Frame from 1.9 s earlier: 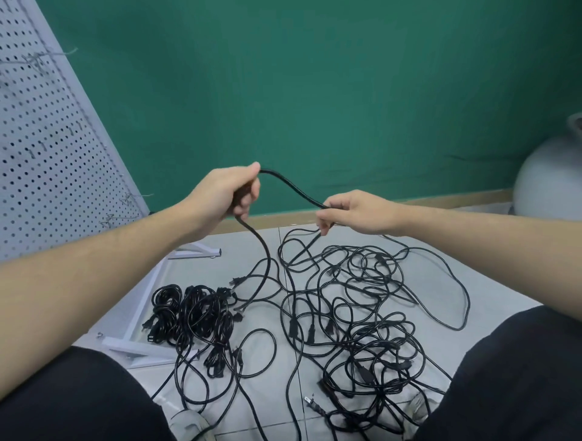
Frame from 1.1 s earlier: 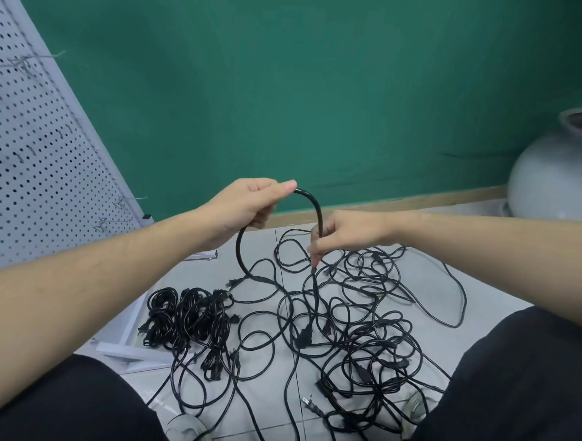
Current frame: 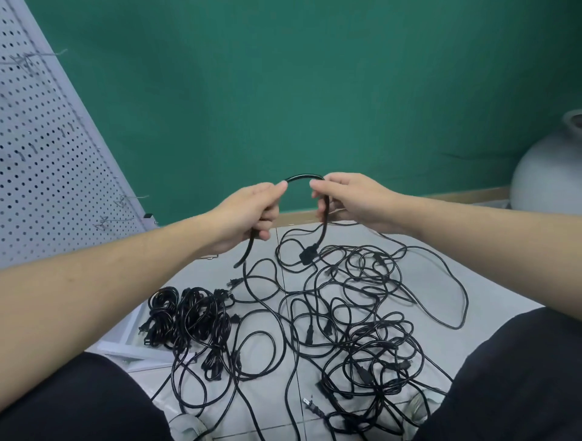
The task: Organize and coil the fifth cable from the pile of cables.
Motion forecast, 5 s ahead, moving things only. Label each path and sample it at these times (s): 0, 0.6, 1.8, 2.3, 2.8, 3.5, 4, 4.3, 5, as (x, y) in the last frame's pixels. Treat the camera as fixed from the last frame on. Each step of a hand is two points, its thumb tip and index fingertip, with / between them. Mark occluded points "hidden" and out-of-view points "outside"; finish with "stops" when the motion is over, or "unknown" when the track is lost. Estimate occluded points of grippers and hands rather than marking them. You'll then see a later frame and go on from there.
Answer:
long black power cable: (296, 177) (307, 199) (291, 168) (285, 169) (267, 190) (293, 207) (298, 206) (293, 205) (307, 200)
left hand: (287, 182)/(270, 201) (323, 210)/(325, 220) (293, 155)/(308, 152) (285, 150)/(299, 148) (290, 185)/(283, 194) (302, 210)/(303, 222) (307, 222)/(313, 222) (305, 216)/(311, 215) (319, 229)/(327, 226)
right hand: (309, 184)/(313, 197) (306, 165)/(321, 170) (285, 226)/(284, 230) (280, 253)/(306, 252) (322, 234)/(322, 242) (331, 208)/(339, 213) (335, 173)/(338, 196) (327, 164)/(321, 188) (330, 139)/(338, 160)

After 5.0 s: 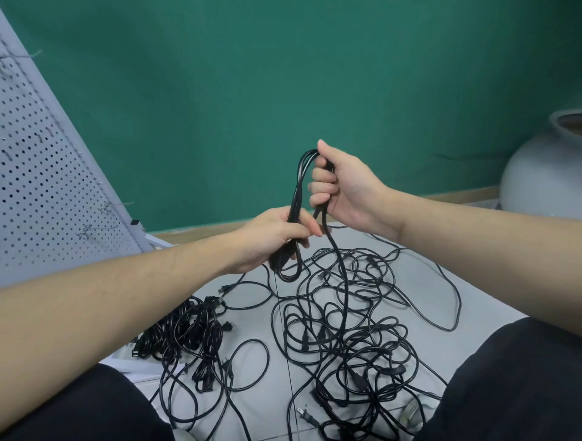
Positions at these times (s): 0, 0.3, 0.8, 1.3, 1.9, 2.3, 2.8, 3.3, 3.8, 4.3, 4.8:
long black power cable: (296, 207) (303, 208) (287, 191) (246, 176) (276, 208) (281, 215) (289, 213) (298, 215) (296, 209) (260, 169) (231, 175)
left hand: (309, 237)/(316, 235) (317, 234)/(325, 233) (292, 211)/(307, 207) (246, 198)/(266, 186) (310, 211)/(297, 218) (292, 221)/(284, 242) (302, 217)/(301, 239) (319, 219)/(311, 246) (314, 215)/(317, 233) (277, 164)/(288, 181) (243, 170)/(249, 191)
right hand: (318, 144)/(327, 166) (322, 145)/(334, 165) (324, 163)/(297, 189) (284, 259)/(302, 261) (288, 206)/(326, 204) (306, 198)/(317, 207) (313, 174)/(321, 178) (316, 157)/(326, 173) (340, 147)/(314, 177) (287, 252)/(304, 256) (291, 240)/(287, 248)

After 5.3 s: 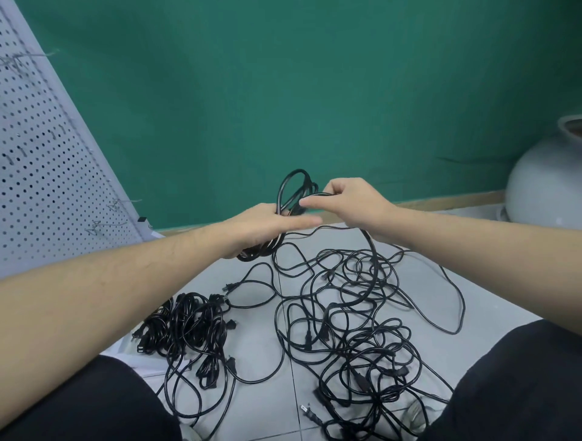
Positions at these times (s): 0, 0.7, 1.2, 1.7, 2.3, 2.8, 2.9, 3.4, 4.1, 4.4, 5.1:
long black power cable: (287, 207) (287, 211) (301, 214) (302, 201) (246, 164) (258, 201) (267, 205) (291, 210) (294, 217) (294, 214) (257, 175)
left hand: (319, 215)/(308, 221) (278, 239)/(293, 234) (302, 247)/(315, 240) (312, 235)/(326, 229) (260, 185)/(276, 173) (279, 207)/(276, 216) (286, 196)/(288, 222) (305, 230)/(308, 236) (293, 249)/(311, 247) (301, 249)/(315, 245) (276, 199)/(288, 186)
right hand: (299, 199)/(333, 201) (319, 173)/(319, 179) (315, 157)/(324, 156) (335, 158)/(316, 171) (299, 260)/(318, 262) (291, 207)/(290, 221) (292, 201)/(315, 213) (304, 189)/(316, 194) (305, 177)/(311, 186) (302, 168)/(326, 177) (296, 215)/(307, 259)

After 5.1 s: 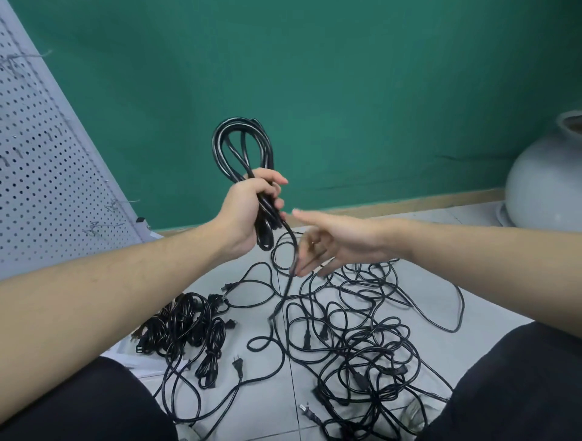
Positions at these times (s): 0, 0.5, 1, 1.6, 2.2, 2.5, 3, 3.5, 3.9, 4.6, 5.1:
long black power cable: (253, 175) (232, 168) (262, 185) (281, 220) (293, 220) (295, 212) (283, 206) (264, 175) (235, 176) (280, 211) (289, 218)
left hand: (271, 198)/(283, 185) (250, 188)/(266, 171) (273, 194)/(284, 195) (291, 248)/(276, 247) (295, 253)/(301, 255) (302, 247)/(322, 251) (289, 242)/(327, 240) (278, 189)/(308, 182) (259, 186)/(266, 178) (320, 223)/(304, 244) (304, 253)/(300, 256)
right hand: (292, 214)/(303, 258) (287, 243)/(302, 247) (297, 220)/(296, 229) (313, 197)/(312, 198) (308, 173)/(312, 188) (303, 153)/(322, 169) (334, 144)/(303, 179) (294, 267)/(305, 268) (298, 249)/(295, 252) (292, 202)/(320, 197) (308, 178)/(328, 161)

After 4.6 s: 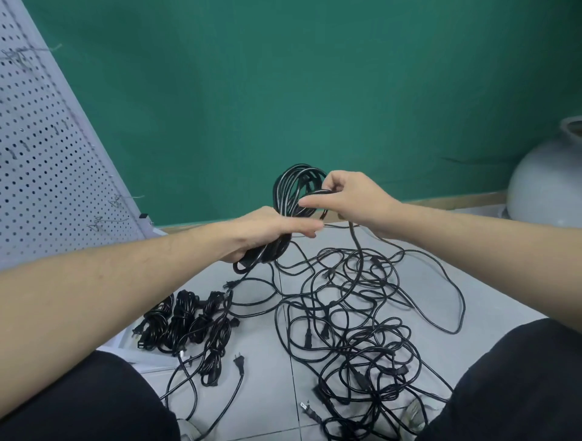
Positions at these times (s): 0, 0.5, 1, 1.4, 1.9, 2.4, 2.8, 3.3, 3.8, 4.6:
long black power cable: (287, 209) (296, 216) (299, 215) (297, 205) (269, 164) (231, 169) (260, 200) (291, 218) (298, 212) (283, 179)
left hand: (327, 222)/(310, 242) (311, 251)/(306, 254) (310, 244)/(328, 256) (311, 235)/(332, 238) (284, 183)/(308, 174) (259, 187)/(257, 188) (283, 211)/(275, 225) (306, 242)/(300, 254) (327, 241)/(327, 251) (304, 193)/(321, 199)
right hand: (299, 200)/(327, 195) (316, 176)/(336, 160) (306, 163)/(315, 148) (321, 143)/(309, 165) (284, 284)/(259, 268) (286, 274)/(293, 272) (301, 217)/(290, 227) (308, 187)/(318, 190) (312, 164)/(327, 156) (314, 215)/(301, 225)

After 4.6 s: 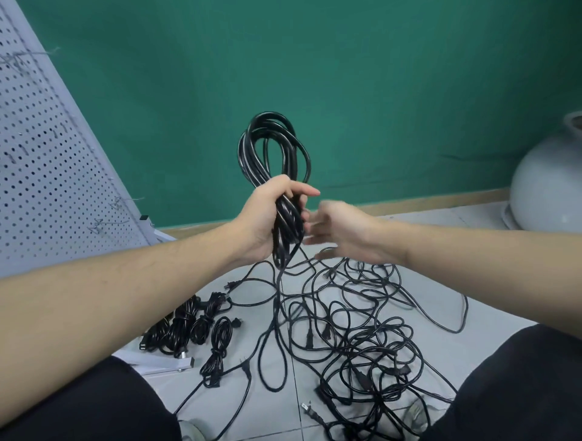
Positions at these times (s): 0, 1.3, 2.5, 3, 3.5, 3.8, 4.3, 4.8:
long black power cable: (280, 180) (288, 220) (250, 188) (266, 208) (284, 208) (295, 218) (304, 219) (290, 198)
left hand: (302, 193)/(319, 200) (311, 242)/(298, 255) (270, 206)/(276, 220) (282, 227)/(291, 245) (307, 236)/(309, 244) (314, 245)/(318, 255) (325, 242)/(337, 255) (310, 218)/(342, 209)
right hand: (312, 215)/(299, 226) (305, 225)/(314, 219) (321, 230)/(322, 195) (315, 168)/(337, 184) (308, 159)/(298, 188) (305, 167)/(293, 196) (300, 156)/(318, 192) (314, 176)/(296, 208)

